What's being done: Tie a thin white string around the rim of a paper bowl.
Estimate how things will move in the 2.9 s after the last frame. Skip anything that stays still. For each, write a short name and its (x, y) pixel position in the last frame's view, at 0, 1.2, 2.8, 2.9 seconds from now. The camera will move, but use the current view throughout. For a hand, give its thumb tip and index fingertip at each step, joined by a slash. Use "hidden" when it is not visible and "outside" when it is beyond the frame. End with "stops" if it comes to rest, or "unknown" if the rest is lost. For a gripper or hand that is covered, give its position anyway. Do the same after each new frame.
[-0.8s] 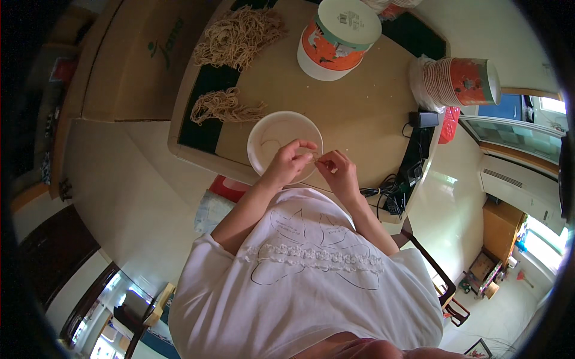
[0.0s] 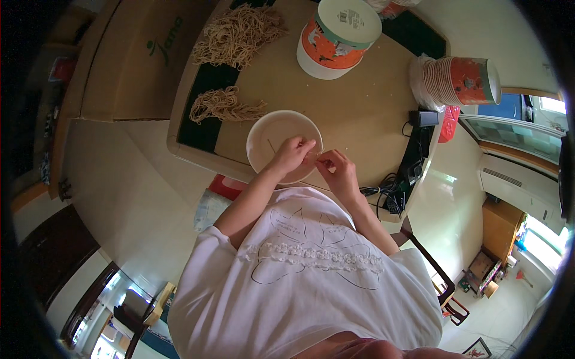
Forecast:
left hand: (310, 142)/(312, 151) (310, 150)/(303, 150) (316, 155)/(315, 152) (317, 155)/(316, 152)
right hand: (318, 163)/(321, 159) (317, 170)/(318, 169) (325, 173)/(328, 171) (325, 172)/(327, 170)

